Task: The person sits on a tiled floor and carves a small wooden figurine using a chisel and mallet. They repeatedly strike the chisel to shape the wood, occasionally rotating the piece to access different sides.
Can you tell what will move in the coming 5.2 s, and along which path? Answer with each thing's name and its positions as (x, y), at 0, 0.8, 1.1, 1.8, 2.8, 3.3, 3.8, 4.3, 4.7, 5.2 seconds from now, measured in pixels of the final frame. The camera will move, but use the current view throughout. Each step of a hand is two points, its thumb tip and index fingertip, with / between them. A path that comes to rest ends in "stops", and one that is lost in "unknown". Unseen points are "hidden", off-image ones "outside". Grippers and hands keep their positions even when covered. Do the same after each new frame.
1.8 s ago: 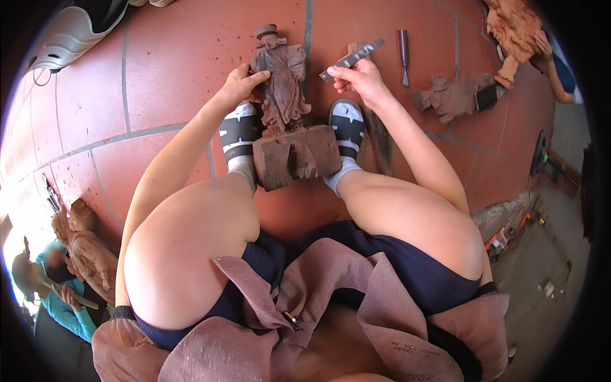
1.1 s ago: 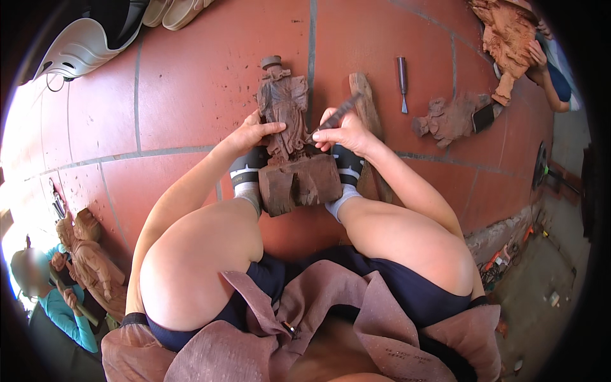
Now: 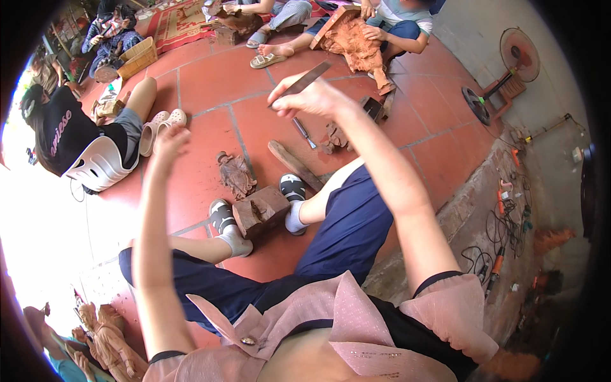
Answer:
flat metal chisel blade: (301, 84) (293, 176) (270, 176) (245, 176) (252, 179) hidden hidden hidden hidden (299, 171)
left hand: (187, 132)/(184, 125) (257, 219)/(235, 211) (244, 208)/(233, 212) (243, 186)/(236, 180) (226, 180)/(224, 177) (251, 226)/(251, 227) (253, 225)/(251, 226) (254, 225)/(252, 226) (256, 228)/(248, 226) (256, 235)/(231, 205)
right hand: (277, 103)/(273, 101) (274, 182)/(276, 180) (252, 188)/(256, 187) (243, 205)/(241, 197) (243, 192)/(247, 184) (240, 203)/(243, 199) (246, 211)/(248, 208) (244, 203)/(246, 201) (244, 206)/(245, 205) (286, 173)/(288, 174)

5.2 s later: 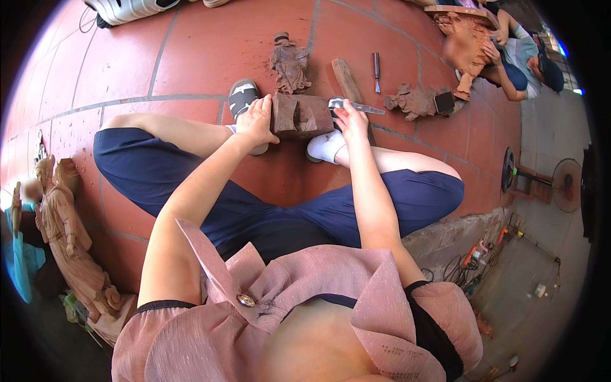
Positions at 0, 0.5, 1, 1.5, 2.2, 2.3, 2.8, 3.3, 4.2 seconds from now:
dark wooden figurine with block base: (296, 92) (290, 86) (285, 85) (292, 91) stops
flat metal chisel blade: (357, 106) (343, 109) (333, 114) (345, 103) (345, 90) (330, 80) hidden hidden hidden
left hand: (276, 141)/(267, 96) (279, 135)/(273, 88) (289, 133)/(289, 91) (283, 140)/(289, 92) (287, 77)/(292, 56) (295, 79)/(303, 59) (290, 104)/(293, 98) (289, 118)/(293, 113) (284, 114)/(290, 111)
right hand: (343, 99)/(343, 101) (330, 102)/(330, 105) (324, 106)/(323, 109) (332, 97)/(329, 101) (324, 94)/(325, 89) (313, 94)/(313, 88) (296, 105)/(295, 103) (293, 113)/(296, 111) (287, 109)/(290, 108)

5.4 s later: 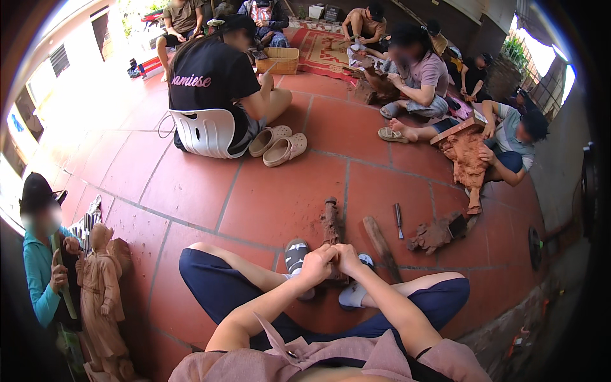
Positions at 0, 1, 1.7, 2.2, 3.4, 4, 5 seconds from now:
flat metal chisel blade: hidden (343, 236) (348, 228) (351, 220) (349, 220) hidden (356, 226)
left hand: (329, 263)/(333, 260) (348, 241)/(342, 235) (350, 234)/(343, 229) (357, 221)/(349, 219) (351, 223)/(346, 221) (333, 264)/(335, 262) (352, 232)/(350, 225)
right hand: (331, 260)/(333, 259) (334, 257)/(340, 250) (336, 251)/(341, 247) (339, 243)/(344, 238) (338, 245)/(343, 237) (331, 265)/(333, 261) (345, 246)/(347, 242)

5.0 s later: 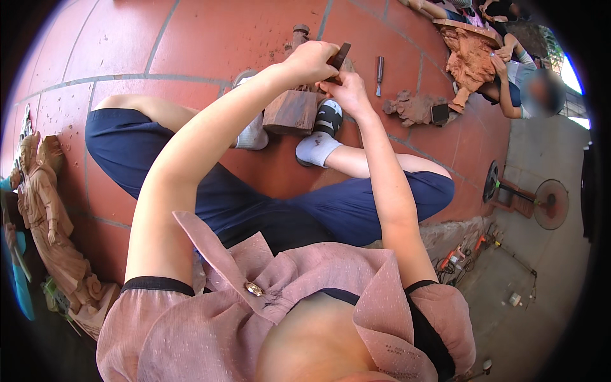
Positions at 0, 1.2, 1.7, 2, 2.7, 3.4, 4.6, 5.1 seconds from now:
flat metal chisel blade: (336, 63) (323, 68) (321, 67) (326, 63) (331, 61) (333, 69) (322, 68) (331, 75)
left hand: (331, 69)/(328, 60) (319, 75)/(320, 69) (324, 73)/(321, 70) (331, 65)/(319, 62) (333, 62)/(324, 59) (336, 67)/(326, 64) (328, 71)/(318, 68) (327, 73)/(317, 60)
right hand: (317, 86)/(319, 81) (311, 94)/(314, 86) (312, 94)/(314, 88) (313, 93)/(315, 83) (315, 92)/(317, 84) (317, 93)/(318, 86) (302, 94)/(309, 87) (321, 86)/(325, 80)

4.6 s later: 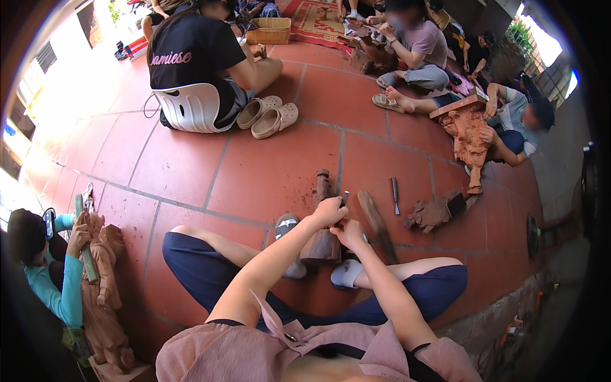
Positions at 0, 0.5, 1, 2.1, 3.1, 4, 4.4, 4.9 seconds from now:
flat metal chisel blade: (342, 205) (350, 210) (372, 206) (345, 210) (346, 207) (347, 209) (351, 211) (353, 220)
left hand: (346, 208)/(339, 206) (344, 211)/(337, 201) (326, 273)/(331, 262) (314, 260)/(307, 238) (349, 207)/(341, 207) (348, 214)/(343, 215) (351, 220)/(346, 220) (354, 226)/(347, 227)
right hand: (330, 230)/(335, 223) (343, 221)/(346, 216) (349, 214)/(353, 210) (338, 238)/(344, 232) (336, 233)/(340, 228) (336, 238)/(339, 231) (338, 246)/(343, 239) (340, 248)/(344, 243)

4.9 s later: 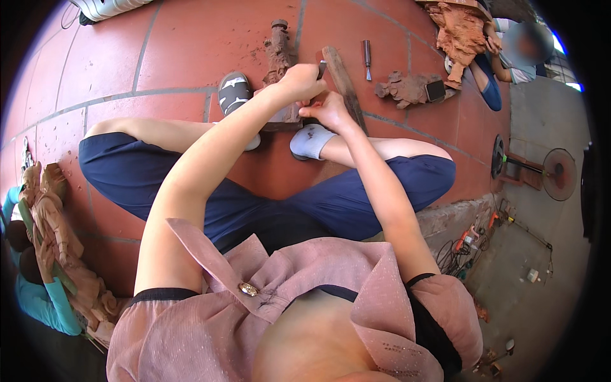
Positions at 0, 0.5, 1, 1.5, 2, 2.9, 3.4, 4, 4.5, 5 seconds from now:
flat metal chisel blade: (319, 76) (321, 68) (322, 61) (308, 69) (290, 70) (299, 58) (293, 63) (294, 68) (293, 71) (295, 49)
left hand: (321, 84)/(311, 85) (324, 73)/(313, 69) (324, 72)/(311, 70) (315, 73)/(303, 75) (299, 76)/(286, 82) (305, 70)/(296, 74) (295, 71)/(285, 72) (302, 73)/(287, 77) (297, 78)/(284, 83) (299, 54)/(286, 55)
right hand: (302, 111)/(306, 104) (302, 101)/(304, 97) (301, 95)/(303, 91) (299, 99)/(302, 94) (284, 106)/(284, 91) (286, 101)/(290, 88) (282, 99)/(287, 88) (281, 105)/(285, 91) (284, 110)/(284, 92) (282, 86)/(287, 78)

